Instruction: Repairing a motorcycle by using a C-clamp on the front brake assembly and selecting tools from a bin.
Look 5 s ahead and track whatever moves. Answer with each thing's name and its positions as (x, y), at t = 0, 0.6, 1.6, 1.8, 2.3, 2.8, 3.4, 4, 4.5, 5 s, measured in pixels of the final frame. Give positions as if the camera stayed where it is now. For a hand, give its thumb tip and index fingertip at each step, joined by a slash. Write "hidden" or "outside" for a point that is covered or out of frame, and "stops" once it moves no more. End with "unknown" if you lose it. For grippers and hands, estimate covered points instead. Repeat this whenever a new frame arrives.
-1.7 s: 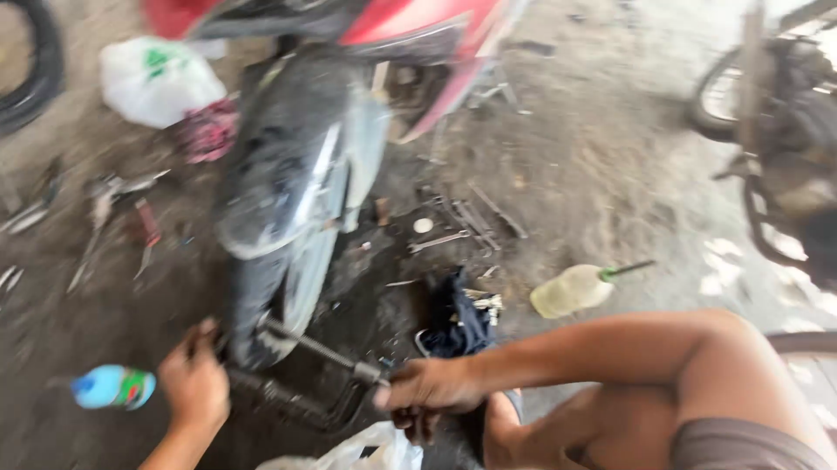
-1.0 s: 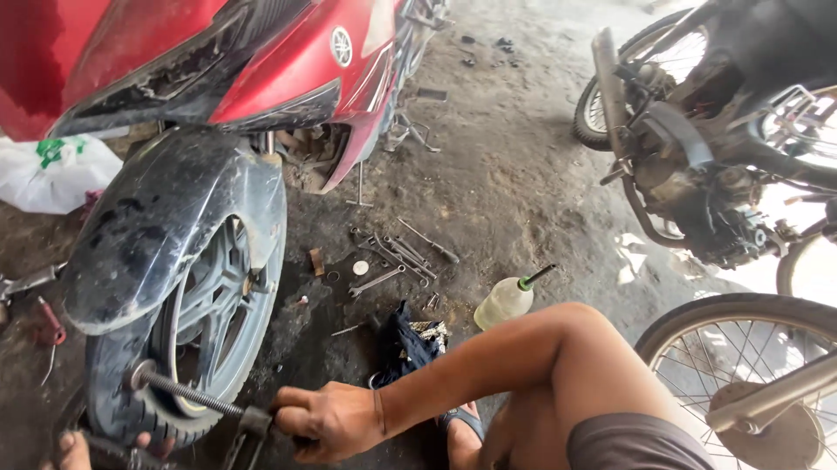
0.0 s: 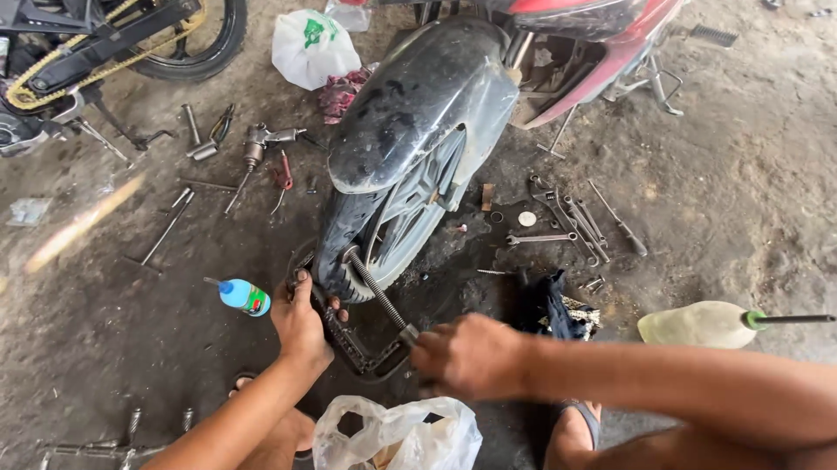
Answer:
right hand: (433, 369)/(443, 353) (433, 367)/(439, 363) (405, 389)/(405, 376) (397, 425)/(378, 404) (434, 367)/(434, 376) (386, 419)/(367, 362) (432, 366)/(433, 378) (396, 405)/(387, 383) (422, 356)/(430, 361) (414, 379)/(410, 339)

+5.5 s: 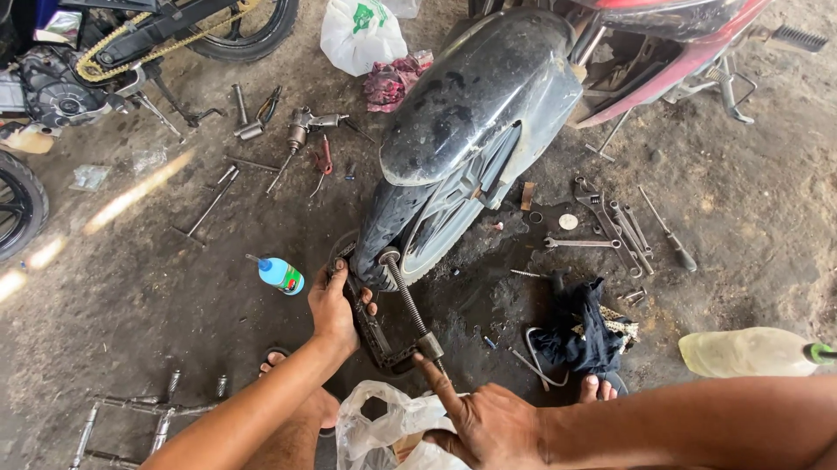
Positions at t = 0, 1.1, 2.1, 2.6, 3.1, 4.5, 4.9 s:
large metal C-clamp: (388, 329) (424, 350) (422, 343) (379, 320) (380, 326) (371, 325) (373, 328)
motorcycle front wheel with black fender: (449, 170) (472, 180) (470, 177) (452, 175) stops
left hand: (342, 267)/(342, 263) (379, 289)/(376, 298) (377, 275)/(377, 288) (371, 375)/(366, 371) (421, 381)/(407, 399) (410, 386)/(421, 385) (417, 398)/(409, 391)
right hand: (426, 434)/(419, 356) (390, 294)/(416, 306) (424, 315)/(438, 318) (380, 286)/(380, 292) (383, 299)/(382, 292) (374, 311)/(377, 307) (378, 313)/(378, 307)

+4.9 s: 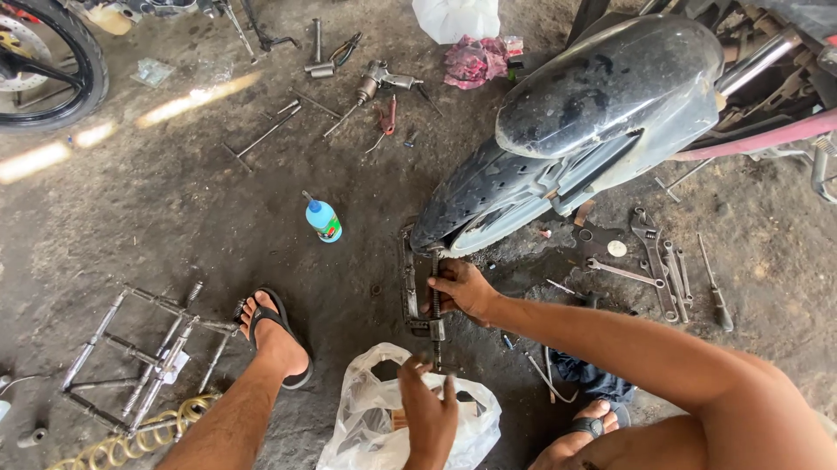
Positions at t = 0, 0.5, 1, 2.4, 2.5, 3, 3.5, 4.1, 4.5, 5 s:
large metal C-clamp: (421, 295) (428, 299) (432, 302) (435, 310) stops
left hand: (448, 373)/(440, 365) (443, 377)/(436, 373) (445, 373)/(456, 373) (456, 380)/(466, 379) (444, 376)/(471, 386) (449, 376)/(470, 374) (447, 378)/(471, 389) (456, 384)/(461, 376) (457, 378)/(473, 380) (476, 361)/(446, 371)
right hand: (431, 282)/(430, 277) (432, 292)/(431, 280) (439, 299)/(436, 287) (438, 307)/(436, 295) (437, 307)/(435, 295) (440, 310)/(439, 298) (438, 311)/(438, 298) (443, 314)/(442, 303) (444, 309)/(437, 300) (440, 312)/(443, 304)

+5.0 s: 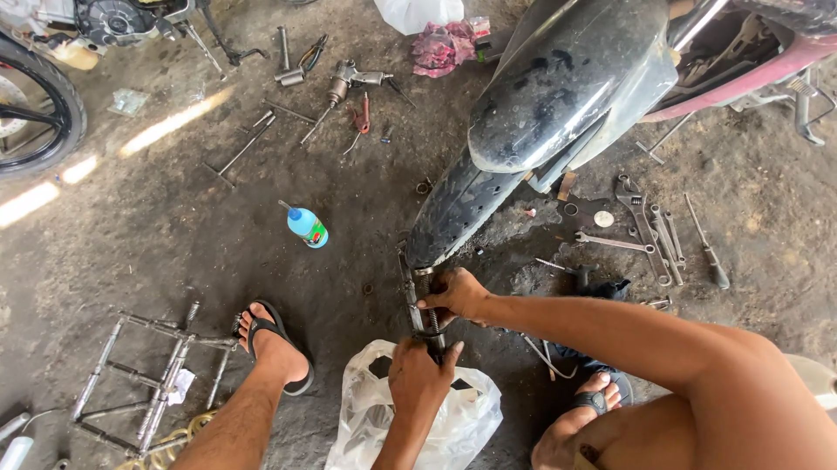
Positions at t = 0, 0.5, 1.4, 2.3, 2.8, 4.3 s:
large metal C-clamp: (421, 308) (417, 309) (408, 316) (395, 319) (363, 287) (374, 304)
motorcycle front wheel with black fender: (518, 161) (518, 161) (513, 153) (522, 151) (527, 155) (513, 143)
left hand: (463, 350)/(435, 364) (443, 316)/(427, 308) (400, 257)/(417, 291) (402, 236)/(408, 274) (394, 262)/(375, 291) (437, 246)/(416, 189)
right hand: (423, 306)/(426, 298) (430, 277)/(436, 276) (439, 237)/(449, 208) (465, 209)/(468, 186) (495, 193)/(494, 175) (525, 232)/(529, 228)

